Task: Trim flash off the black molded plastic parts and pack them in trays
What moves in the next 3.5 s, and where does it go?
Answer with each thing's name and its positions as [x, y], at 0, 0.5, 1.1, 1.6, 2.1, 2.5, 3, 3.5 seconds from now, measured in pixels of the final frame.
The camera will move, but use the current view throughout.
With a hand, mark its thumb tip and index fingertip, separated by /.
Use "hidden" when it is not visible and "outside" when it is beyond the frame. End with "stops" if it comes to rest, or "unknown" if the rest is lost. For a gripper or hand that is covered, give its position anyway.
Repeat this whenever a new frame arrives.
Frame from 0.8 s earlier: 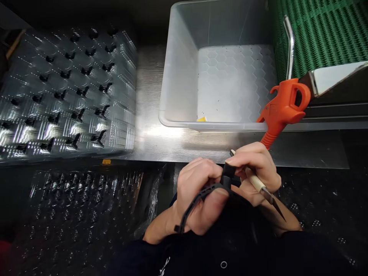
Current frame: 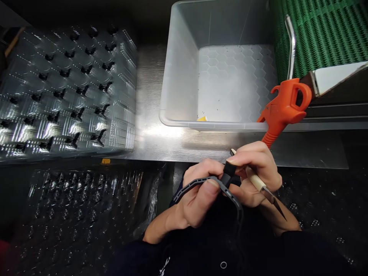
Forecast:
black curved plastic part: [220, 183] [221, 183] [223, 185] [222, 186] [220, 188] [215, 187] [184, 172] [189, 176]
slim utility knife: [260, 185] [260, 185] [261, 184] [262, 186] [262, 188] [256, 187] [366, 149] [225, 99]
left hand: [220, 188]/[226, 192] [218, 186]/[228, 190] [217, 192]/[233, 195] [224, 193]/[234, 195] unknown
right hand: [220, 186]/[223, 164] [215, 182]/[224, 163] [207, 194]/[224, 162] [215, 188]/[226, 166] [217, 195]/[225, 166] [217, 191]/[221, 164] unknown

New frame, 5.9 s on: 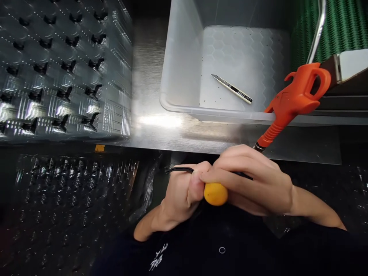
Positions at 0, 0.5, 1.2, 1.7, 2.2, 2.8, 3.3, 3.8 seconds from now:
black curved plastic part: [198, 172] [199, 177] [199, 184] [217, 195] [192, 155] [195, 157] [125, 160] [91, 179]
small yellow tool: [216, 193] [222, 201] [229, 172] [237, 189] [212, 72] [214, 82] stops
orange air blow gun: [298, 94] [298, 94] [298, 94] [298, 94] [298, 94] [236, 101] [257, 186] [230, 187]
right hand: [215, 191]/[201, 185] [223, 185]/[204, 182] [228, 171]/[215, 164] [230, 182]/[219, 172] [217, 86]/[203, 65] [222, 131]/[246, 104] [258, 230]/[218, 183] [223, 194]/[220, 206]

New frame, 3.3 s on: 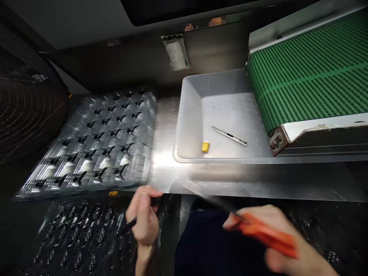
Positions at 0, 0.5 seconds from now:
black curved plastic part: [147, 207] [121, 226]
orange air blow gun: [262, 232] [243, 236]
left hand: [146, 190]/[161, 199] [124, 207]/[140, 209]
right hand: outside/[228, 230] [234, 243]/[238, 263]

